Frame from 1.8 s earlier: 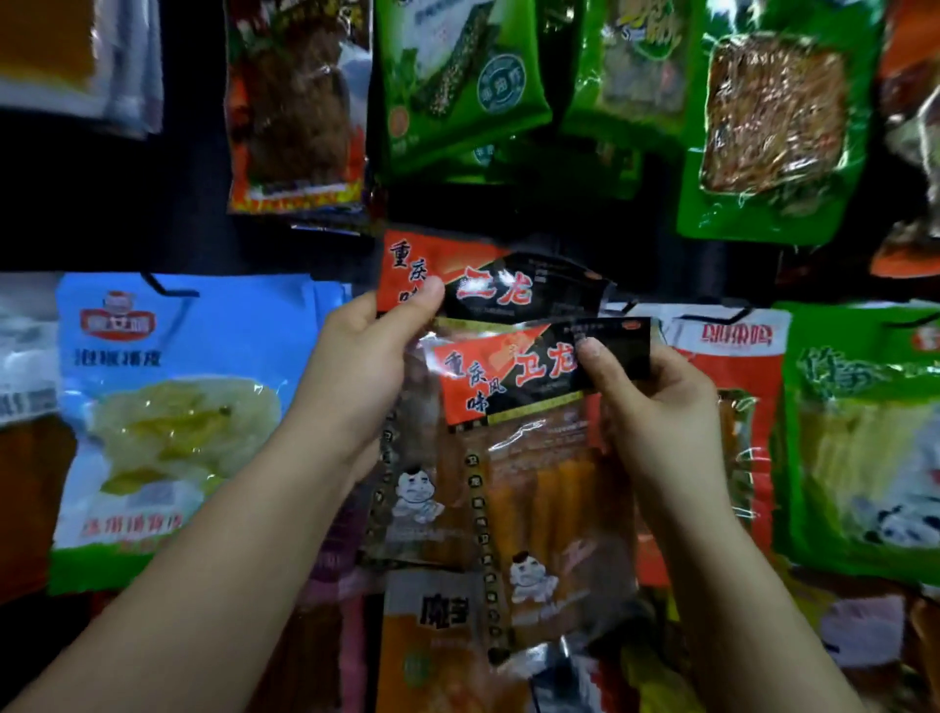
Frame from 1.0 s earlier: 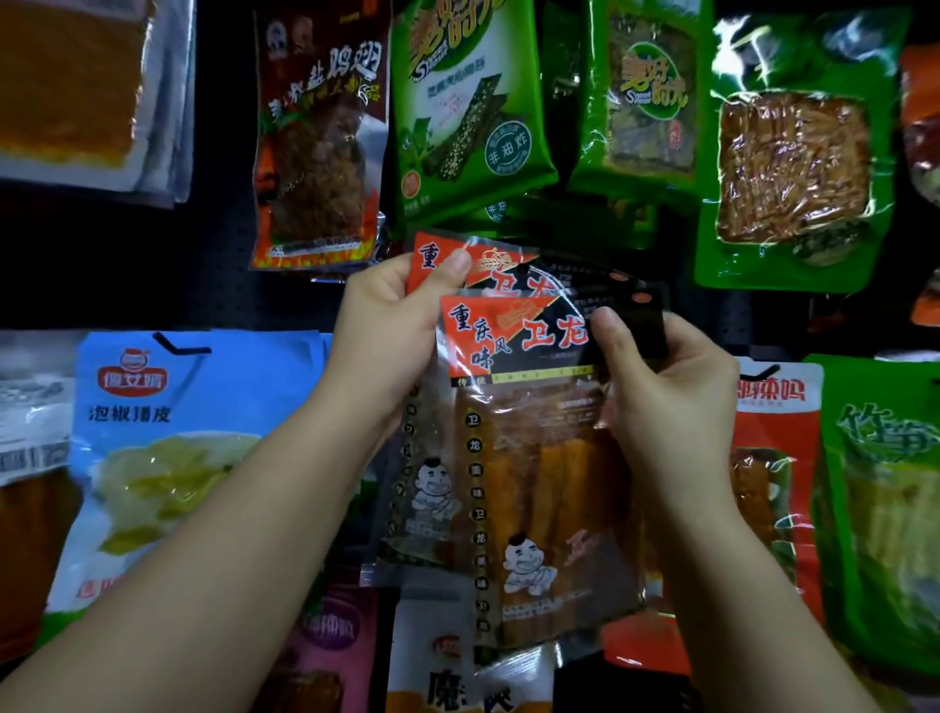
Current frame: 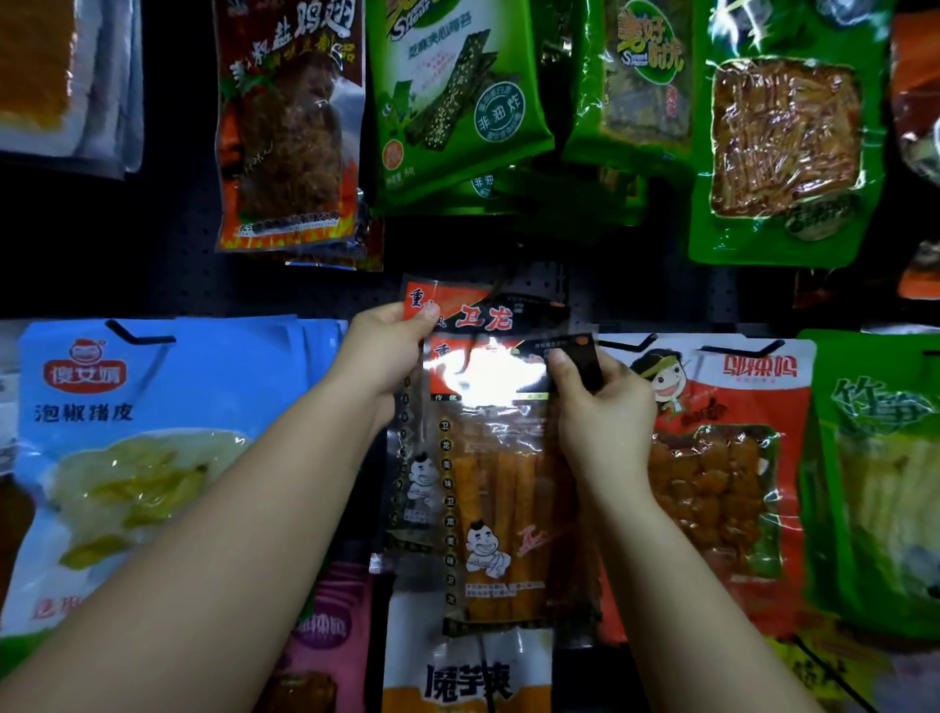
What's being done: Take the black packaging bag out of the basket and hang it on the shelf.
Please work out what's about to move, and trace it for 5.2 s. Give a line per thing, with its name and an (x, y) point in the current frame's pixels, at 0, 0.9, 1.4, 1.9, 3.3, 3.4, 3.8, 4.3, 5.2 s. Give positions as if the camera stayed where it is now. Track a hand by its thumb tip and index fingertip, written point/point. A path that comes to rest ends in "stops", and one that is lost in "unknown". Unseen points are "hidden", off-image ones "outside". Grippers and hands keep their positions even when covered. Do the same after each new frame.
black and red spicy strip packet: (514, 482) (510, 475) (493, 468) (496, 421) (472, 422) (470, 422) (470, 420) (467, 416) hidden
left hand: (438, 302)/(436, 308) (421, 320)/(409, 312) (463, 324)/(468, 333) (456, 243)/(463, 274) (427, 353)/(425, 356) (427, 355)/(423, 358) (422, 407)/(409, 405) (405, 545)/(401, 544) unknown
right hand: (559, 344)/(550, 363) (551, 365)/(552, 370) (572, 339)/(551, 352) (602, 262)/(575, 282) (530, 344)/(526, 388) (526, 343)/(518, 388) (513, 407)/(517, 412) (504, 519)/(511, 520) unknown

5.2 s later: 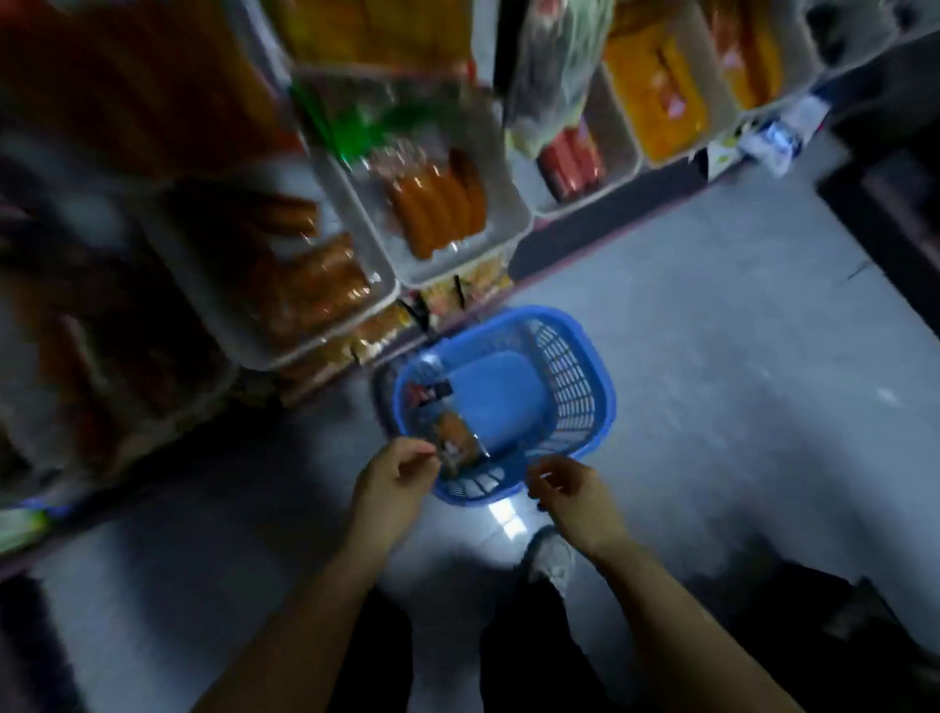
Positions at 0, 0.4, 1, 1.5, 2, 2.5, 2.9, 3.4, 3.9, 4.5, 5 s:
black and red spicy strip packet: hidden hidden (424, 431) (436, 443) (450, 448) (469, 417) (454, 410) (458, 391) (410, 408) hidden hidden
black and red spicy strip packet: (446, 426) (446, 426) (481, 417) (491, 417) (495, 420) (495, 420) (492, 414) (501, 404) (546, 385) hidden hidden
left hand: (428, 473)/(433, 464) (467, 438)/(457, 436) (481, 430)/(478, 424) (447, 408)/(412, 389) (443, 414)/(440, 415) (470, 419)/(465, 406) (453, 401)/(452, 395) (450, 386)/(451, 387) (377, 413)/(391, 410) unknown
right hand: (527, 482)/(522, 485) (507, 450)/(510, 445) (478, 422)/(485, 406) (479, 405)/(486, 390) (445, 417)/(438, 420) (466, 379)/(460, 383) (498, 397)/(505, 401) (500, 399)/(499, 396) (550, 380)/(536, 387) unknown

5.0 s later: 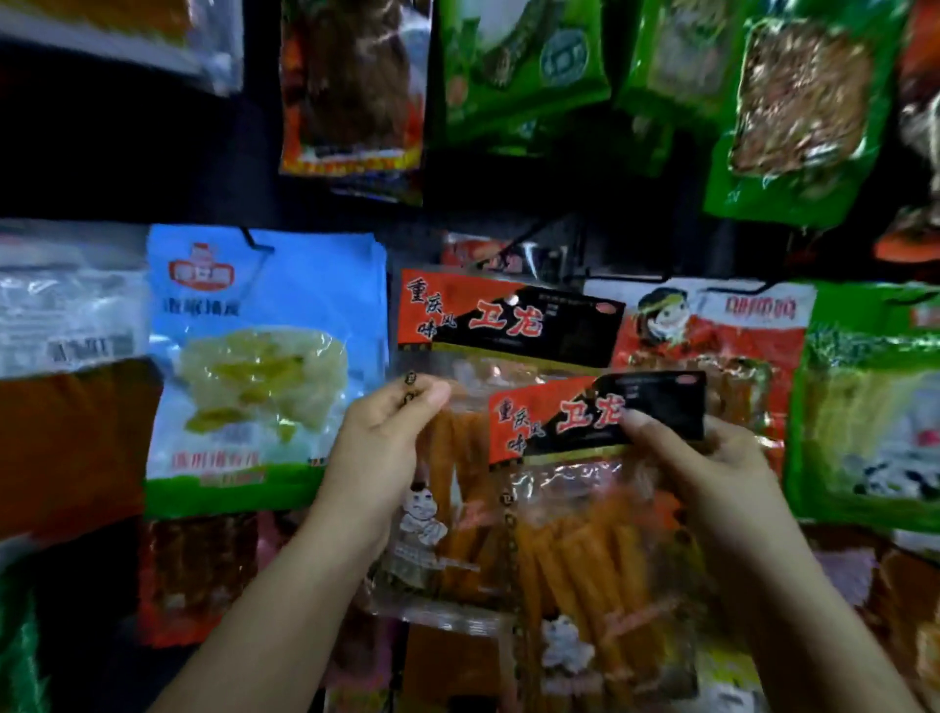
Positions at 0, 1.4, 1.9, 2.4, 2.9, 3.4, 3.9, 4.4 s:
black and red spicy strip packet: (482, 448) (533, 348) (498, 344) (487, 346) (518, 335) hidden hidden hidden
black and red spicy strip packet: (599, 544) (619, 380) (556, 392) (566, 401) (581, 373) (589, 323) (560, 353) (531, 338)
left hand: (443, 384)/(469, 394) (523, 197)/(515, 232) (486, 254)/(485, 248) (473, 263)/(466, 259) (530, 276)/(526, 283) (525, 188)/(535, 206) (504, 223)/(513, 239) (477, 275)/(477, 287)
right hand: (631, 422)/(618, 438) (639, 274)/(630, 308) (572, 306)/(571, 316) (575, 322)/(575, 327) (612, 279)/(592, 291) (639, 193)/(600, 239) (605, 227)/(573, 265) (570, 288)/(555, 332)

